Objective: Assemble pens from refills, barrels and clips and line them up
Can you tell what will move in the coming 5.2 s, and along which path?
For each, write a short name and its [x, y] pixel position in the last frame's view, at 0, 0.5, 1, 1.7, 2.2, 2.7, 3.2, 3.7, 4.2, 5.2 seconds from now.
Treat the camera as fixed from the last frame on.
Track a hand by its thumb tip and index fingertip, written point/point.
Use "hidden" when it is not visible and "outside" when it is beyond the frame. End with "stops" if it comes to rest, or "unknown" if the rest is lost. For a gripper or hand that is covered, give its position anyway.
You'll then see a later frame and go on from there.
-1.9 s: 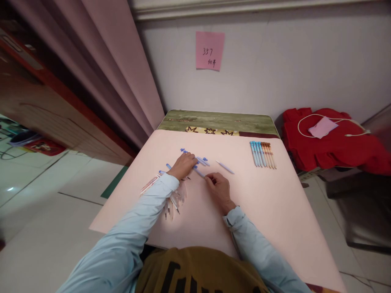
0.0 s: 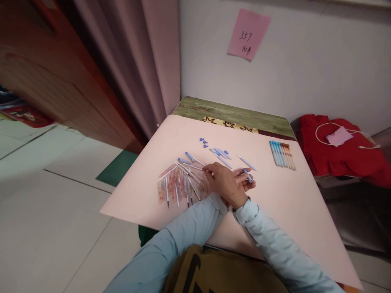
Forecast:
blue pen barrel with white refill: [183, 161] [183, 161] [183, 161] [182, 158] [182, 156] [186, 153] stops
right hand: [211, 171]/[205, 169] [201, 171]/[198, 171] [199, 168]/[193, 166] [184, 160]/[180, 160] [187, 160]/[187, 162] [202, 159]/[198, 158] [199, 171]/[194, 171] [200, 168]/[195, 166] [201, 172]/[197, 174] [201, 170]/[195, 168]

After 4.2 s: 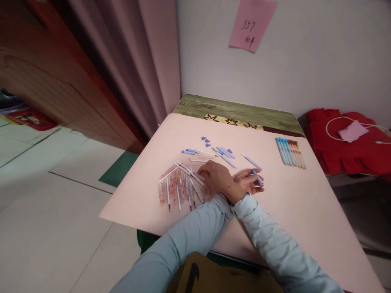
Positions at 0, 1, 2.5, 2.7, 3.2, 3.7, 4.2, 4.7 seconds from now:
blue upper pen barrel: [258, 178] [258, 178] [258, 178] [258, 178] [257, 178] [245, 165] stops
left hand: [259, 176]/[260, 172] [259, 176]/[260, 172] [256, 177]/[259, 171] [257, 177]/[259, 171] [259, 178]/[260, 172] [246, 163]/[246, 159] [244, 161]/[245, 156] [246, 164]/[243, 155]
right hand: [204, 172]/[199, 175] [204, 170]/[198, 168] [203, 169]/[203, 166] [202, 169]/[202, 167] [205, 164]/[203, 164] [270, 165]/[271, 156] [265, 166]/[261, 165] [264, 167]/[261, 164]

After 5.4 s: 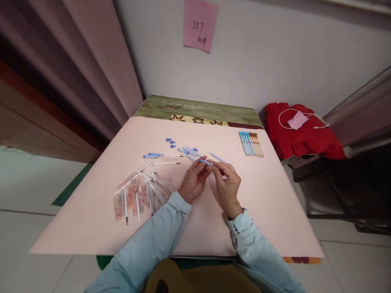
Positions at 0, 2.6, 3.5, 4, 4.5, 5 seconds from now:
blue upper pen barrel: [206, 163] [203, 163] [199, 145] stops
left hand: [204, 163]/[205, 158] [204, 159]/[204, 160] [199, 144]/[201, 140] [195, 145]/[197, 141] [197, 143]/[198, 143] [198, 143]/[199, 143]
right hand: [215, 167]/[212, 164] [145, 160]/[149, 158] [218, 150]/[217, 149] [216, 140]/[214, 140] [212, 139]/[209, 139] [211, 140]/[209, 140]

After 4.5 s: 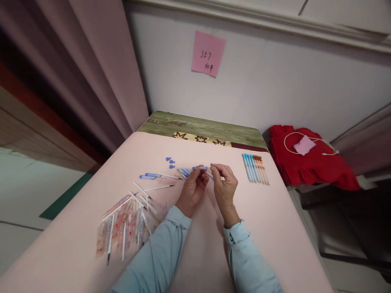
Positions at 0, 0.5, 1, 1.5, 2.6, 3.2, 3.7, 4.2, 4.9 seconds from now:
blue upper pen barrel: [200, 168] [200, 168] [202, 169] [195, 167] [194, 167] [192, 167] stops
pale blue lower pen barrel: [211, 177] [211, 177] [211, 177] [217, 181] [214, 174] [214, 170] [211, 170] [206, 169] [205, 170]
right hand: [215, 167]/[212, 166] [214, 169]/[211, 167] [214, 169]/[210, 166] [221, 182]/[226, 184] [220, 177]/[220, 177] [214, 172]/[215, 168] [211, 170]/[214, 171] [213, 168]/[215, 179] [213, 169]/[214, 179]

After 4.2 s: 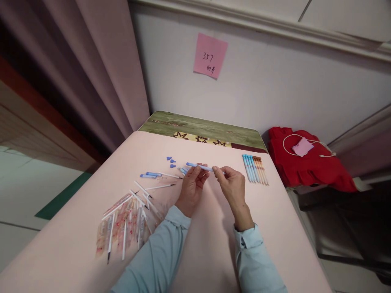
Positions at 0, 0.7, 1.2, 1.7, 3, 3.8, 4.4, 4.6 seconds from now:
right hand: [215, 168]/[217, 179] [214, 169]/[216, 178] [213, 171]/[216, 176] [213, 170]/[215, 177] [210, 173]/[212, 178] [208, 178]/[209, 189] [208, 180]/[209, 183] [209, 179]/[209, 185]

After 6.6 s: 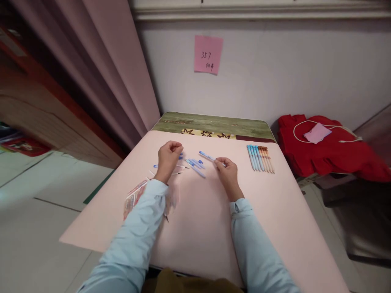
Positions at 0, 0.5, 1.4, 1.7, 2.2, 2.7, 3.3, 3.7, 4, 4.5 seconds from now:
blue upper pen barrel: [204, 155] [209, 156] [213, 158] [213, 155] [213, 155] [208, 155] [199, 159] stops
pale blue lower pen barrel: [216, 162] [223, 161] [229, 159] [230, 157] [231, 156] [224, 158] [210, 165] stops
small blue pen clip: [181, 157] [179, 157] [200, 156] [204, 155] [204, 154] [200, 154] [195, 156] [195, 157] [191, 154] [193, 153]
left hand: [184, 150]/[183, 149] [179, 160]/[182, 158] [199, 156]/[201, 153] [203, 154]/[205, 153] [204, 154]/[206, 153] [198, 153]/[200, 151] [191, 152]/[191, 154] [192, 152]/[191, 154] [188, 152]/[191, 154] [186, 152]/[190, 154]
right hand: [216, 161]/[216, 161] [222, 160]/[222, 159] [228, 156]/[229, 157] [228, 154]/[230, 156] [228, 154]/[230, 156] [220, 156]/[223, 158] [208, 167]/[211, 168] stops

